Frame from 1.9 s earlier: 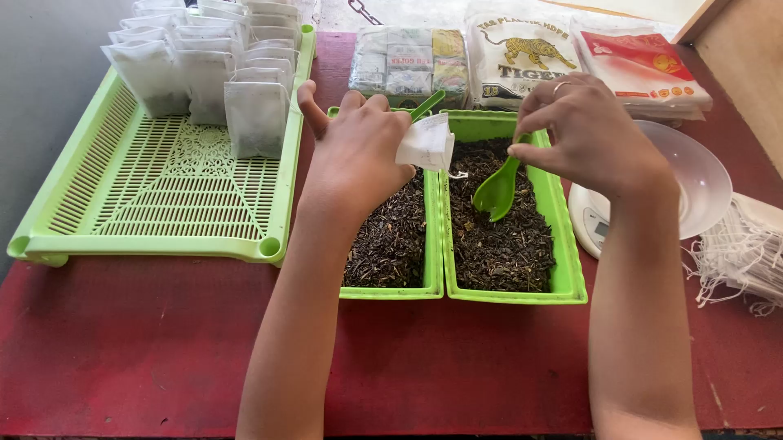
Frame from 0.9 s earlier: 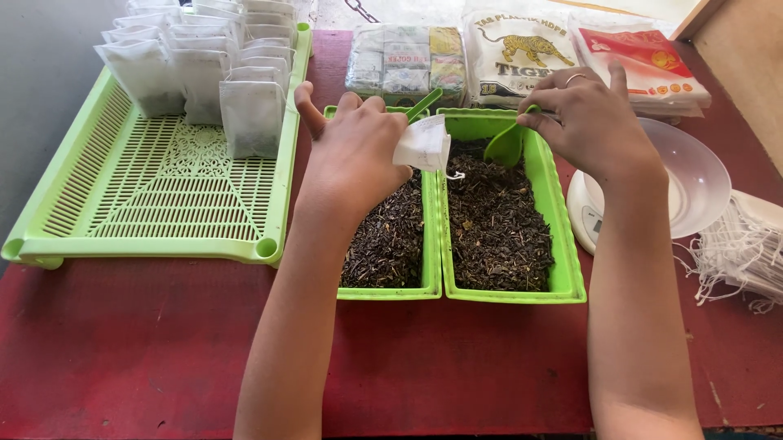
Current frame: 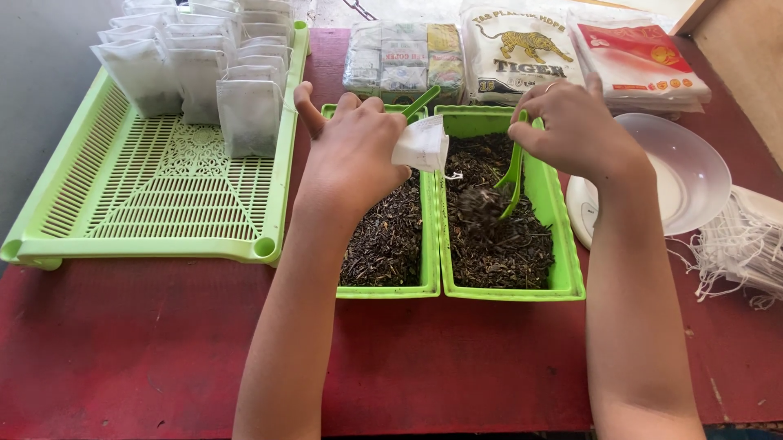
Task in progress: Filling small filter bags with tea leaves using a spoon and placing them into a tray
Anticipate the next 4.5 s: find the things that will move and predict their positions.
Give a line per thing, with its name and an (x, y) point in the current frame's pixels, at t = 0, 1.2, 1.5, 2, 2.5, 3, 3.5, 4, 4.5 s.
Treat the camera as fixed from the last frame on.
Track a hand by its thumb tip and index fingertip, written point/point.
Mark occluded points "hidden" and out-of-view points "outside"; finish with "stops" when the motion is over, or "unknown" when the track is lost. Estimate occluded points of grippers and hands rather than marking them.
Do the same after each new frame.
green plastic spoon: (514, 172) (510, 169) (525, 147) (529, 142) (536, 142) (556, 126) (543, 114) (542, 106) (539, 93)
white drawstring filter bag: (418, 145) (421, 146) (422, 147) (426, 150) (428, 151) (435, 156) (448, 161) (453, 164) (457, 161)
left hand: (396, 167)/(400, 152) (400, 171)/(402, 153) (398, 171)/(401, 153) (402, 172)/(407, 158) (399, 171)/(409, 160) (427, 184)/(413, 177) (453, 186)/(421, 188) (463, 195)/(423, 191) (471, 200)/(427, 196)
right hand: (514, 126)/(528, 149) (513, 140)/(516, 143) (535, 125)/(534, 131) (550, 115)/(547, 111) (566, 103)/(566, 115) (617, 59)/(604, 77) (607, 49)/(601, 67) (601, 49)/(598, 62) (600, 43)/(596, 56)

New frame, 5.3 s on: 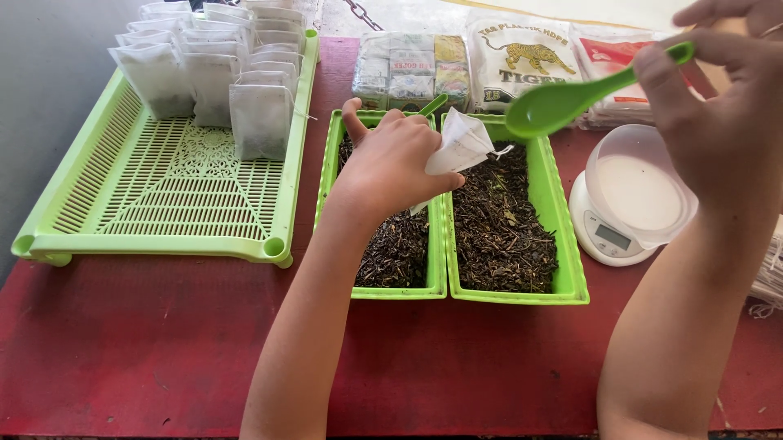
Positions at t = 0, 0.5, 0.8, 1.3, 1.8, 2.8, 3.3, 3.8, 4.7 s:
green plastic spoon: (580, 97) (525, 167) (528, 187) stops
white drawstring filter bag: (456, 148) (457, 149) (457, 149) (457, 149) (467, 131) (495, 136) (498, 125) (497, 116) (496, 106)
left hand: (468, 178)/(427, 179) (467, 182)/(426, 183) (466, 181)/(425, 181) (465, 182)/(423, 181) (478, 165)/(444, 159) (491, 174)/(467, 163) (481, 138)/(474, 140) (483, 128)/(477, 127) (492, 143)/(468, 157)
right hand: (647, 43)/(645, 51) (541, 127)/(557, 140) (552, 160)/(568, 176) (551, 156)/(565, 172) (504, 159)/(511, 140) (541, 108)/(544, 99) (542, 113)/(539, 74) (518, 132)/(497, 110) (525, 124)/(502, 86)

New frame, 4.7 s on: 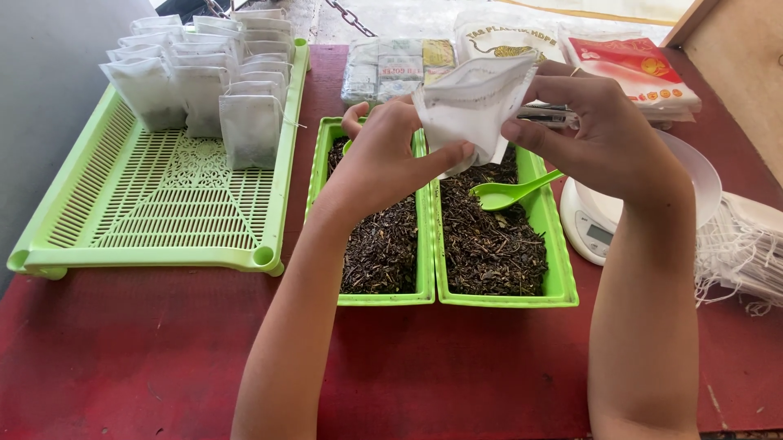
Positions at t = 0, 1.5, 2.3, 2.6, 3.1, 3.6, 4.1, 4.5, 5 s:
white drawstring filter bag: (473, 111) (484, 86) (466, 79) (470, 75) (485, 80) (493, 119) (487, 132) (475, 161) (469, 168)
left hand: (472, 148)/(450, 162) (463, 148)/(451, 161) (451, 147)/(452, 149) (466, 156)/(448, 149) (456, 148)/(447, 149) (455, 171)/(444, 173) (480, 144)/(456, 119) (466, 138)/(464, 133) (467, 144)/(463, 140)
right hand: (502, 129)/(479, 92) (497, 145)/(491, 139) (508, 128)/(501, 113) (508, 131)/(498, 112) (509, 122)/(495, 99) (511, 105)/(517, 100) (497, 118)/(503, 118) (489, 148)/(474, 109) (487, 146)/(484, 141)

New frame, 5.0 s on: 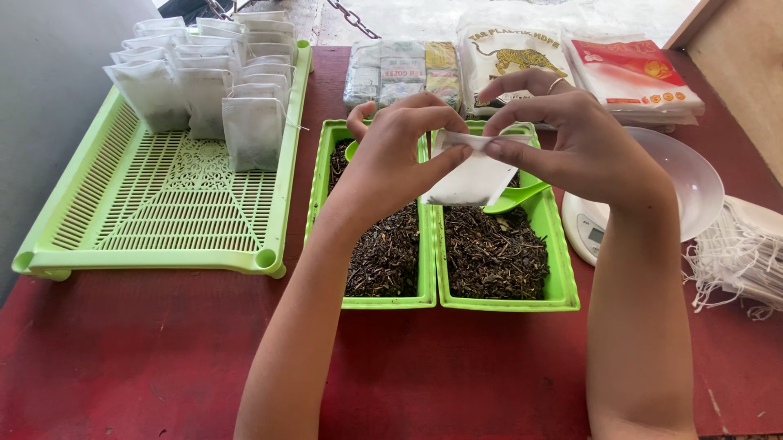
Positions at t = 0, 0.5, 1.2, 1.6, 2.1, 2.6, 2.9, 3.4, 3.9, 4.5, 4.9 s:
white drawstring filter bag: (471, 172) (482, 179) (475, 178) (477, 166) (466, 161) (459, 157) (464, 169) (465, 174) (465, 175) (463, 177) (463, 182)
left hand: (469, 149)/(465, 145) (472, 152)/(469, 150) (464, 153)/(464, 149) (474, 156)/(451, 146) (457, 141)/(452, 135) (451, 138)/(446, 135) (468, 149)/(455, 141) (464, 142)/(457, 143) (466, 143)/(458, 151) (468, 143)/(456, 156) (476, 146)/(462, 150)
right hand: (489, 151)/(486, 146) (483, 151)/(493, 153) (483, 150)/(481, 149) (482, 138)/(494, 139) (508, 107)/(491, 120) (487, 169)/(472, 138) (491, 147)/(485, 144) (488, 150)/(504, 152) (487, 146)/(486, 149) (487, 148)/(492, 148) (484, 146)/(482, 147)

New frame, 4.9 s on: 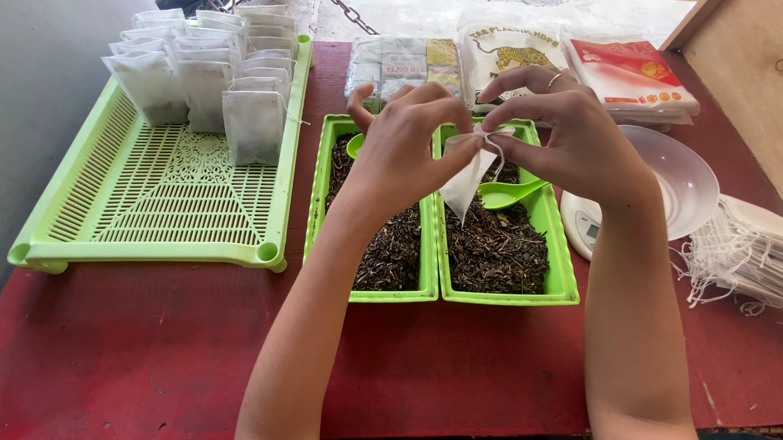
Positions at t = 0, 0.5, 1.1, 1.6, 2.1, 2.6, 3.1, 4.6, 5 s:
green plastic spoon: (515, 192) (515, 192) (515, 192) (515, 192) (516, 191) (522, 144) (497, 173) (547, 129) (567, 105)
white drawstring filter bag: (466, 175) (471, 153) (484, 146) (476, 144) (469, 146) (468, 146) (466, 149) (458, 158) (455, 156)
left hand: (480, 139)/(466, 143) (507, 184)/(477, 166) (483, 195)/(462, 187) (456, 189)/(438, 173) (441, 187)/(425, 171) (439, 186)/(421, 173) (437, 189)/(423, 170) (423, 188)/(416, 173) (431, 191)/(412, 184)
right hand: (488, 139)/(485, 140) (495, 128)/(495, 122) (512, 132)/(508, 112) (562, 169)/(553, 148) (560, 169)/(570, 185) (537, 118)/(552, 115) (515, 142)/(516, 142) (592, 86)/(599, 89) (646, 49)/(639, 49)

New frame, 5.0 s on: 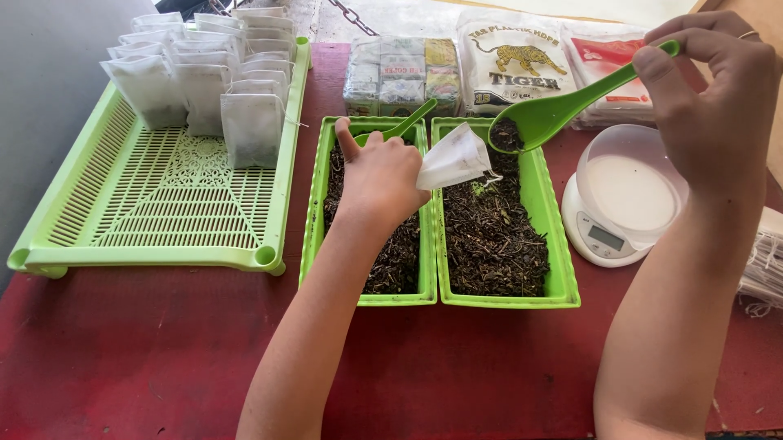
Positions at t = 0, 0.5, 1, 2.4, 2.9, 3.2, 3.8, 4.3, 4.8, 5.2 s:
green plastic spoon: (565, 108) (550, 102) (542, 90) (512, 177) (510, 189) stops
white drawstring filter bag: (454, 159) (462, 158) (468, 145) (448, 118) (453, 118) (459, 112) (480, 119) (484, 109) (486, 102) (485, 100)
left hand: (430, 194)/(410, 187) (452, 202)/(418, 195) (475, 200)/(427, 202) (453, 167)/(407, 181) (457, 169)/(411, 180) (465, 158)/(419, 173) (477, 178)/(457, 173) (477, 169)/(451, 171) (478, 160)/(458, 172) (492, 165)/(468, 167)
right hand: (646, 49)/(639, 49) (620, 51)/(618, 50) (598, 50)/(598, 52) (536, 136)/(569, 163) (535, 165)/(564, 194) (518, 151)/(524, 153) (500, 122)/(490, 108) (509, 120)/(504, 103) (505, 106)/(500, 93) (493, 113)/(500, 87)

